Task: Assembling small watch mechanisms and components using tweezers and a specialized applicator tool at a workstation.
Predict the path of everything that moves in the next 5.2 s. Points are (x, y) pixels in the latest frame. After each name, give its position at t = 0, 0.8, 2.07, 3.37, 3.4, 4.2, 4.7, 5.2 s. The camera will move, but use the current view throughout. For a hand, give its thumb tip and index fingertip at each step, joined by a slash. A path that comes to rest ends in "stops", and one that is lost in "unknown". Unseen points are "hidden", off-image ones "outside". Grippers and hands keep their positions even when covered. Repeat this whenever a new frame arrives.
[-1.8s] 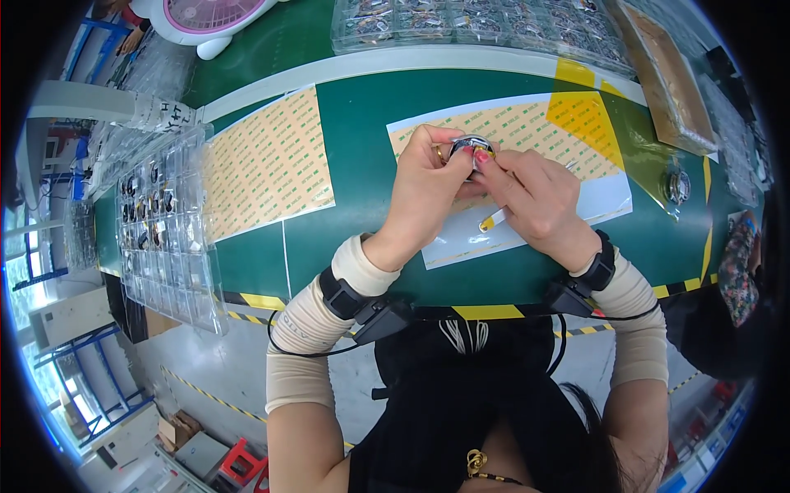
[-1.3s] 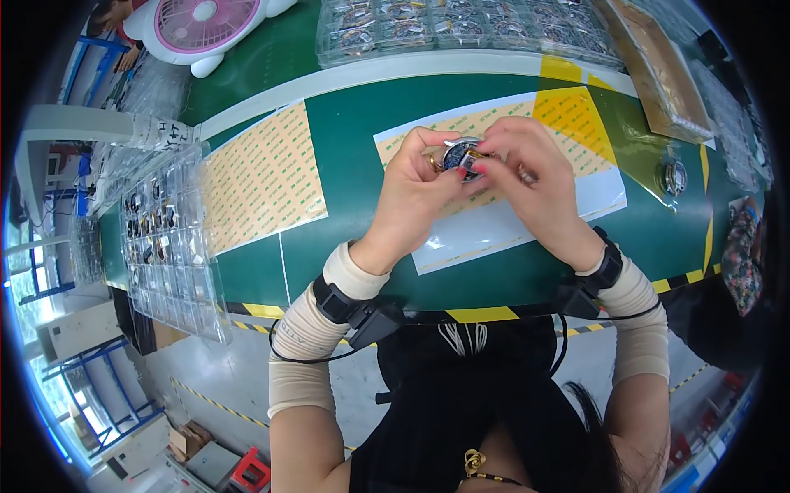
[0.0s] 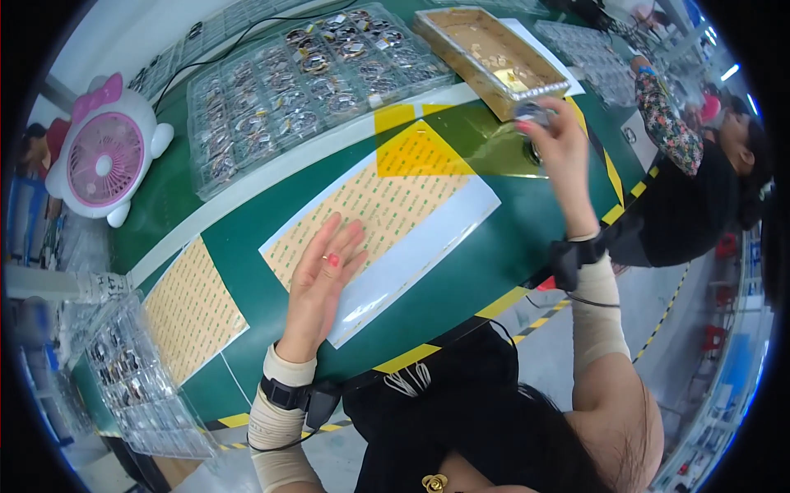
round watch case with movement: (532, 116) (542, 145) stops
round watch case with movement: hidden hidden (307, 239) hidden hidden (365, 271) (342, 232) (341, 230)
metal tweezers: hidden hidden (380, 244) (464, 204) (464, 206) (442, 220) (411, 174) (398, 200)
adhesive pad sheet with white backing: (380, 224) (380, 224) (380, 224) (325, 277) (319, 276) (316, 268) (326, 288) (326, 288)
small adhesive square: hidden hidden hidden hidden hidden hidden (350, 207) (340, 235)
left hand: (334, 254)/(340, 216) (341, 249)/(349, 218) (278, 225)/(314, 213) (394, 293)/(392, 277) (389, 288)/(387, 272) (376, 266)/(378, 248) (331, 214)/(360, 221) (321, 214)/(351, 210)
right hand: (522, 125)/(535, 102) (329, 58)/(333, 52) (373, 236)/(364, 241) (467, 191)/(451, 191) (470, 197)/(455, 196) (440, 214)/(429, 217) (415, 160)/(394, 158) (397, 195)/(385, 192)

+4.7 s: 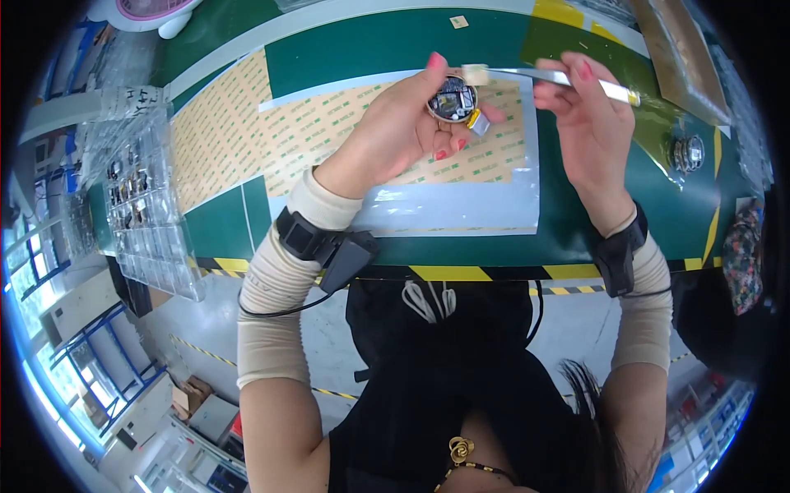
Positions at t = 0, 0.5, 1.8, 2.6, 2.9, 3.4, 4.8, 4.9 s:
round watch case with movement: (453, 100) (442, 99) (457, 115) (451, 102) (455, 118) (450, 111) (457, 103) (468, 110)
metal tweezers: (568, 80) (541, 99) (569, 104) (518, 131) (544, 125) (548, 128) (534, 120) (546, 108)
small adhesive square: (475, 75) (448, 101) (482, 95) hidden hidden hidden hidden hidden
left hand: (449, 72)/(481, 97) (434, 67)/(474, 80) (441, 80)/(482, 101) (446, 91)/(468, 75) (458, 103)/(482, 89) (456, 94)/(471, 86) (464, 107)/(471, 77) (467, 110)/(482, 82)
right hand: (582, 70)/(555, 52) (544, 93)/(528, 81) (557, 100)/(536, 90) (517, 119)/(479, 79) (512, 120)/(490, 89) (512, 107)/(506, 85) (493, 121)/(490, 94) (497, 116)/(495, 90)

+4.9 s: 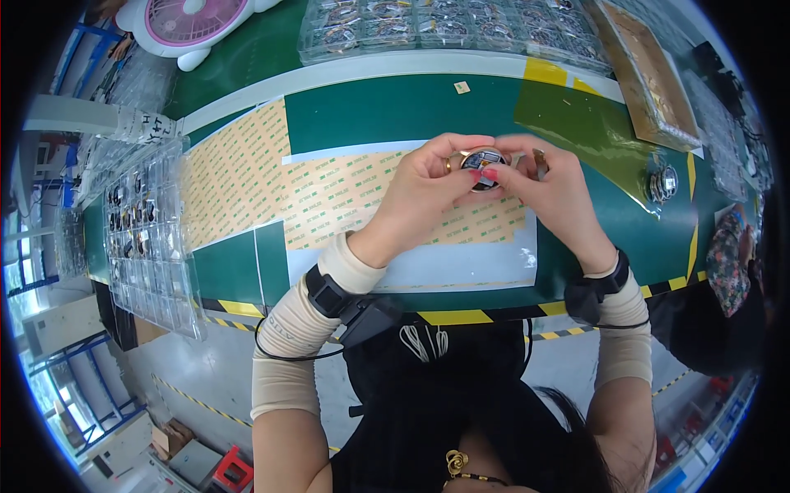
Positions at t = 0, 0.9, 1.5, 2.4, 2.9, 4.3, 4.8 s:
round watch case with movement: (484, 168) (505, 162) (632, 167) (628, 165) stops
round watch case with movement: hidden hidden hidden outside (471, 148) (465, 165) (470, 169)
metal tweezers: (541, 163) hidden hidden hidden hidden (577, 213) (571, 229)
left hand: (475, 167)/(488, 142) (456, 155)/(472, 137) (485, 177)/(503, 164) (493, 178)/(512, 169) (440, 122)/(476, 112) (467, 150)/(486, 160) (459, 140)/(487, 158)
right hand: (499, 172)/(498, 149) (488, 181)/(500, 160) (611, 160)/(626, 149) outside (491, 157)/(494, 142) (573, 195)/(561, 197) (563, 225)/(554, 216)

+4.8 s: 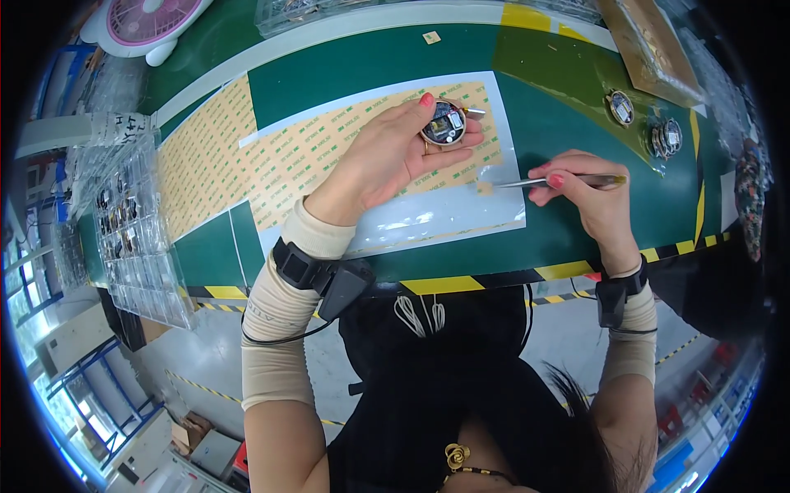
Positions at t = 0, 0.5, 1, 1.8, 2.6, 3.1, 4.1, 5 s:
round watch case with movement: (442, 122) (439, 125) (433, 122) (434, 130) (437, 124) (430, 115) (452, 121) (461, 127)
metal tweezers: (562, 181) (528, 126) (537, 138) (619, 59) (504, 134) (505, 155) (526, 108) (489, 133)
small adhesive square: (485, 187) (477, 153) (465, 114) (580, 21) hidden hidden hidden hidden
left hand: (425, 92)/(461, 109) (440, 109)/(466, 111) (434, 123)/(454, 106) (422, 111)/(461, 109) (434, 107)/(453, 102) (431, 101)/(423, 92) (462, 135)/(452, 108) (440, 129)/(468, 115)
right hand: (552, 177)/(541, 168) (511, 121)/(497, 112) (522, 130)/(512, 115) (652, 72)/(630, 51) (485, 117)/(465, 90) (474, 132)/(462, 117) (472, 132)/(469, 109) (458, 146)/(470, 124)

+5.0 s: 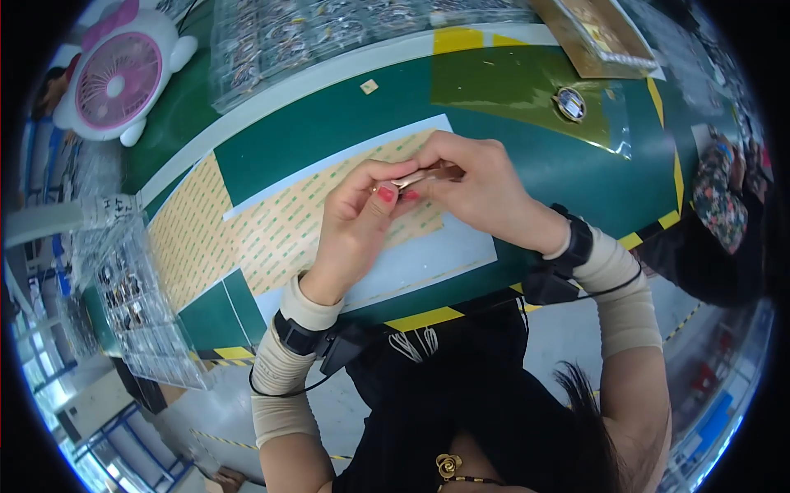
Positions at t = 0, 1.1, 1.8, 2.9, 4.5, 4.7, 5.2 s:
round watch case with movement: (405, 182) hidden hidden (566, 115) stops
round watch case with movement: hidden hidden outside (396, 159) (427, 202) (418, 187) (411, 192)
metal tweezers: (442, 173) outside hidden (511, 192) (546, 186) (528, 208) (486, 237)
left hand: (391, 184)/(416, 163) (419, 178)/(435, 157) (388, 156)/(425, 145) (370, 145)/(407, 140) (418, 181)/(441, 179) (409, 172)/(436, 170) (395, 160)/(433, 165)
right hand: (415, 192)/(421, 169) outside outside (503, 182)/(495, 187) (530, 184)/(520, 173) (518, 214)/(512, 193) (472, 242)/(461, 228)

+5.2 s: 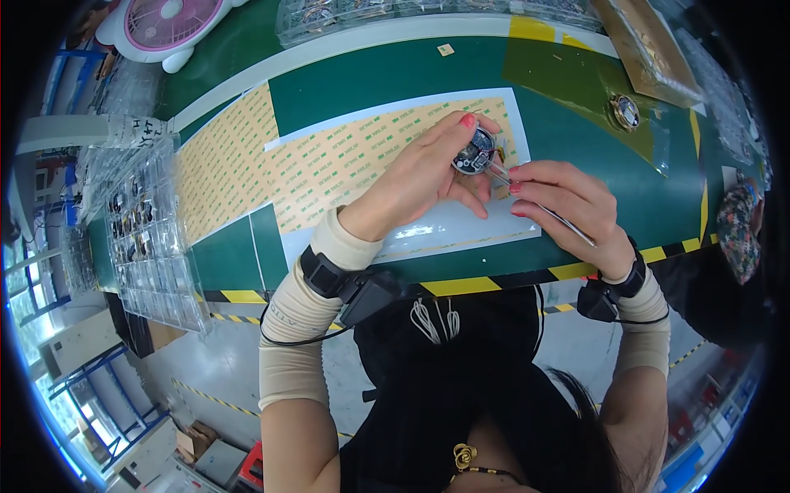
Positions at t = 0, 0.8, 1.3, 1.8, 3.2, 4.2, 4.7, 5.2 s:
round watch case with movement: (473, 150) (471, 148) (473, 144) (470, 147) (465, 149) (468, 139) (451, 135) (460, 131)
metal tweezers: (542, 206) (527, 197) (509, 172) (498, 184) (493, 181) (551, 115) (631, 59) (665, 36)
left hand: (465, 115)/(497, 131) (456, 110)/(494, 132) (458, 114)/(494, 136) (451, 105)/(490, 138) (450, 104)/(488, 136) (458, 139)/(484, 121) (441, 123)/(467, 113) (443, 118)/(467, 112)
right hand: (526, 210)/(521, 192) (520, 180)/(503, 152) (494, 171)/(485, 158) (493, 166)/(487, 152) (487, 159)/(485, 153) (517, 115)/(507, 110) (668, 34)/(664, 39) (652, 35)/(653, 33)

